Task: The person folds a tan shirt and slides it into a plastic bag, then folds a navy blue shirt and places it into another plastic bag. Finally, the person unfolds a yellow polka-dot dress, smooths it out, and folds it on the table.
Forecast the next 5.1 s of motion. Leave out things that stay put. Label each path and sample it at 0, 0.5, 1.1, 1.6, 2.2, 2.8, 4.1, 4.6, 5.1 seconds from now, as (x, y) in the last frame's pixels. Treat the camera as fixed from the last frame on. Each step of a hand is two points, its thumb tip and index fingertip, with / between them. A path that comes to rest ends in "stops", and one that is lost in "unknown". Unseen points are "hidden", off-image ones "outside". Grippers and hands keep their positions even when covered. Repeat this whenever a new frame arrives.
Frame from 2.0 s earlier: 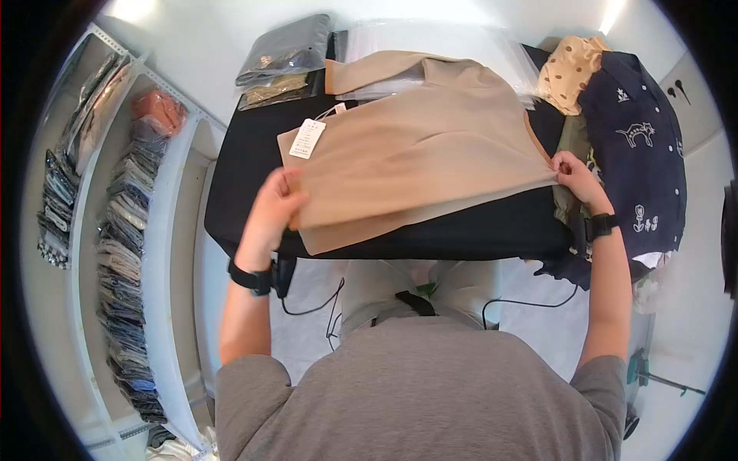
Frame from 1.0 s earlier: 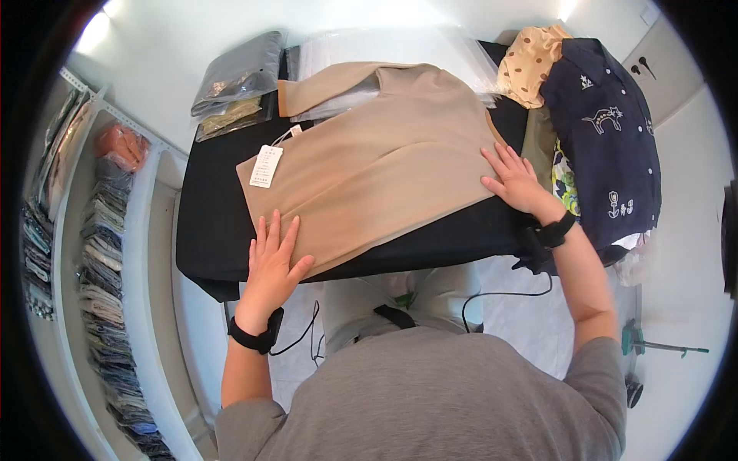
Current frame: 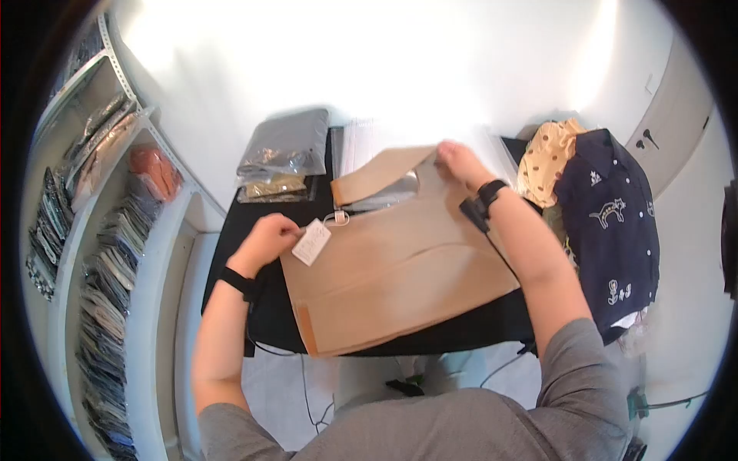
tan long-sleeved shirt: (394, 256) (419, 285) (427, 272) (450, 273) (431, 275) (435, 281) (427, 278) (430, 282) (424, 286)
left hand: (294, 237)/(296, 231) (309, 320)/(314, 312) (368, 289)/(379, 266) (452, 298)/(453, 280) (477, 352)/(471, 337) (465, 365)/(475, 342) (431, 364)/(445, 358) (451, 407)/(480, 394) (389, 367)/(397, 347)
right hand: (438, 151)/(433, 156) (528, 238)/(517, 236) (471, 191)/(467, 180) (503, 229)/(486, 220) (487, 198)/(486, 195) (512, 255)/(482, 244) (495, 206)/(497, 208) (504, 225)/(503, 224) (475, 326)/(456, 311)

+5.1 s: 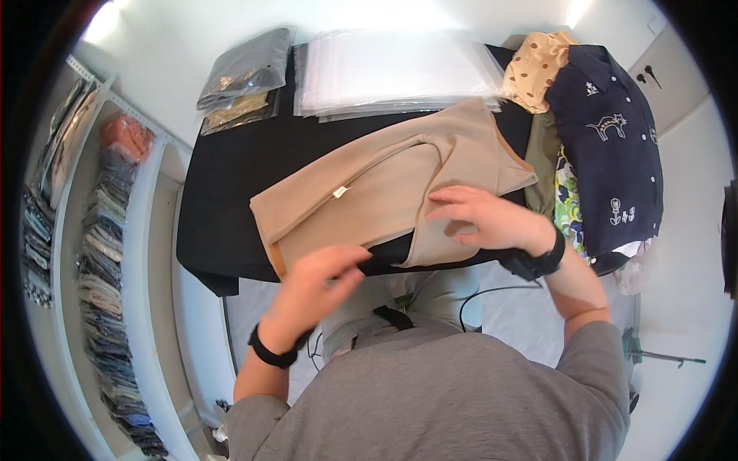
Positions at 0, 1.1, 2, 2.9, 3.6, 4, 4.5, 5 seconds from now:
tan long-sleeved shirt: (392, 184) (381, 190) (385, 193) (388, 193) (406, 191) (418, 202) (417, 191) (410, 181)
left hand: (358, 283)/(365, 258) (283, 236)/(271, 227) (284, 256)/(273, 258) (266, 216)/(268, 209) (353, 268)/(363, 257) (474, 311)/(474, 253) (434, 263)/(458, 230) (268, 230)/(271, 204)
right hand: (459, 233)/(433, 214) (502, 176)/(511, 178) (503, 178)/(517, 180) (490, 159)/(495, 160) (461, 268)/(453, 263) (475, 278)/(454, 264) (513, 130)/(494, 115) (486, 119)/(480, 117)

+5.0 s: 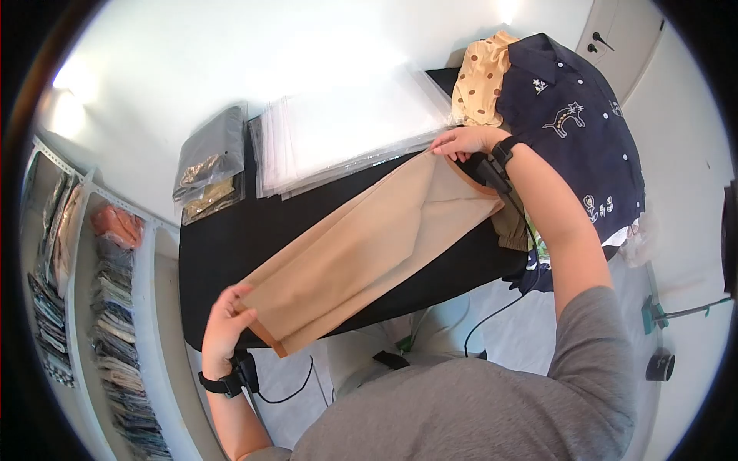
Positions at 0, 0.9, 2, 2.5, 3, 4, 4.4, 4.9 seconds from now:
tan long-sleeved shirt: (371, 242) (344, 262) (320, 291) (316, 288) (375, 246) (398, 231) (391, 235) (391, 239)
left hand: (254, 313)/(252, 289) (255, 305)/(253, 308) (223, 329)/(231, 319) (210, 327)/(221, 314) (324, 185)/(333, 185) (391, 281)/(394, 233) (394, 284)/(395, 231) (333, 246)/(342, 240)
right hand: (437, 156)/(432, 154) (371, 284)/(358, 252) (314, 328)/(300, 290) (313, 318)/(301, 283) (374, 282)/(361, 250) (475, 216)/(478, 192) (405, 246)/(400, 209) (414, 257)/(409, 220)

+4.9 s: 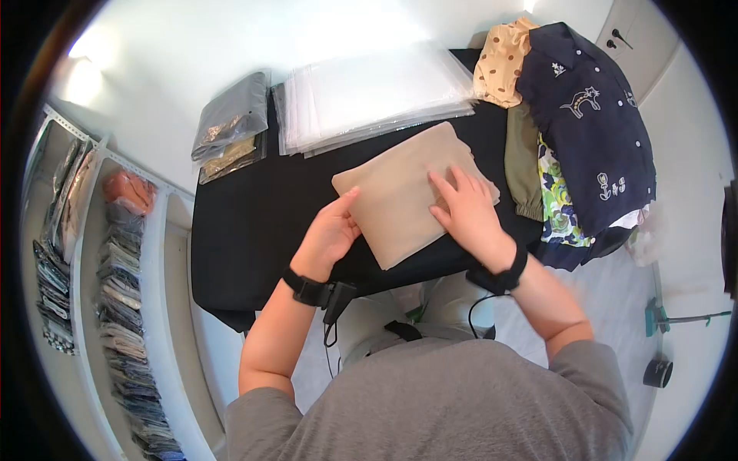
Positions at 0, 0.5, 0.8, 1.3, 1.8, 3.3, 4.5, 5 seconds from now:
tan long-sleeved shirt: (413, 191) (434, 147) (410, 200) (407, 197) (407, 198) (544, 214) (425, 237) (424, 234)
clear plastic bag: hidden hidden hidden hidden hidden (395, 149) (358, 162) (360, 152)
left hand: (355, 195)/(363, 192) (400, 205)/(430, 175) (396, 282)/(416, 242) (402, 280)/(419, 251) (402, 280)/(420, 253) (391, 166)/(393, 146) (360, 212)/(371, 190) (354, 183)/(364, 154)
right hand: (434, 210)/(432, 174) (444, 179)/(437, 157) (465, 223)/(445, 204) (451, 172)/(429, 167) (440, 202)/(420, 193) (581, 253)/(574, 209) (470, 235)/(439, 218) (456, 209)/(433, 212)

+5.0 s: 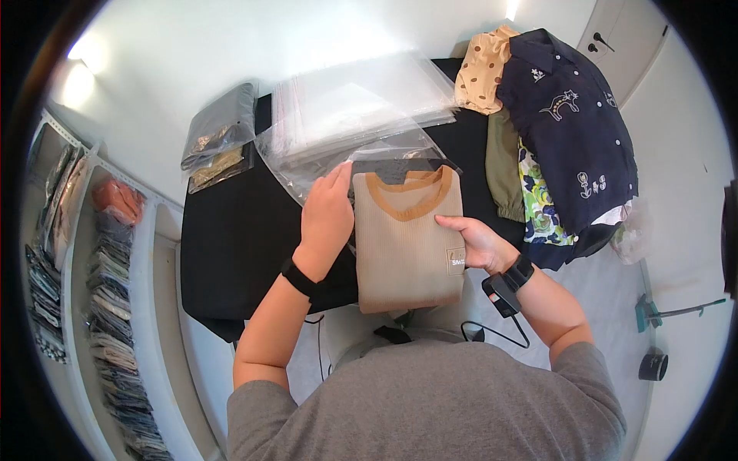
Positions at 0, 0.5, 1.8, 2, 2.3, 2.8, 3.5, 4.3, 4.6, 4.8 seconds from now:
tan long-sleeved shirt: (409, 242) (398, 243) (371, 186) (382, 180) (389, 196) (351, 180) (298, 177) (288, 169) stops
clear plastic bag: (346, 164) (337, 170) (330, 179) (348, 184) (380, 198) (363, 205) (325, 202) (316, 208) (316, 208) (322, 212)
left hand: (341, 194)/(350, 166) (340, 193)/(363, 161) (327, 246)/(321, 253) (343, 248)/(339, 255) (357, 260)/(351, 268) (350, 286)/(345, 293) (339, 301)/(336, 307) (333, 305)/(328, 309) (326, 307)/(322, 311) (320, 310)/(315, 316)
right hand: (439, 216)/(417, 221) (412, 197)/(389, 212) (388, 155)/(377, 161) (407, 157)/(392, 160) (417, 188)/(403, 185) (360, 191)/(349, 190) (337, 152)/(325, 149) (310, 171)/(303, 169) (319, 157)/(311, 149) (340, 149)/(341, 133)

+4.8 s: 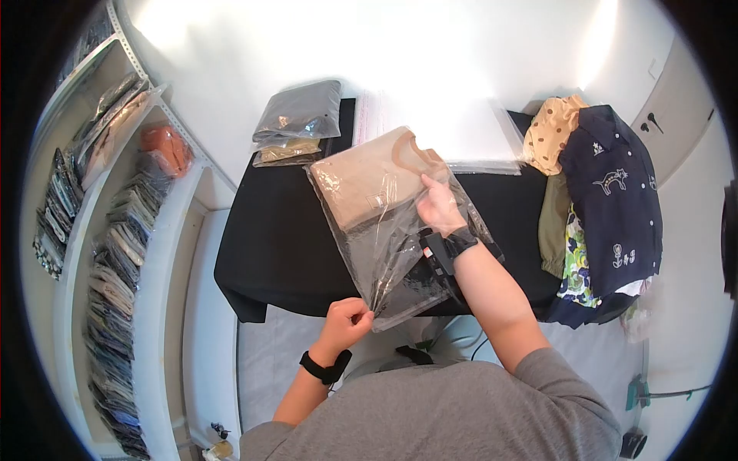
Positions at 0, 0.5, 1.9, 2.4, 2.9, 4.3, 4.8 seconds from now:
tan long-sleeved shirt: (375, 177) (381, 184) (438, 219) (437, 228) (433, 229) (427, 226) (427, 226)
clear plastic bag: (398, 225) (399, 234) (434, 265) (435, 238) (435, 220) (427, 223) (433, 225)
left hand: (370, 315)/(363, 319) (300, 255)/(303, 267) (368, 286)/(377, 275) (355, 258)/(359, 268) (363, 235)/(362, 257) (413, 252)/(427, 220) (433, 244)/(441, 206)
right hand: (423, 172)/(425, 158) (479, 220)/(474, 214) (503, 280)/(498, 270) (510, 264)/(502, 270) (512, 247)/(505, 265) (447, 251)/(438, 222) (460, 249)/(446, 212)

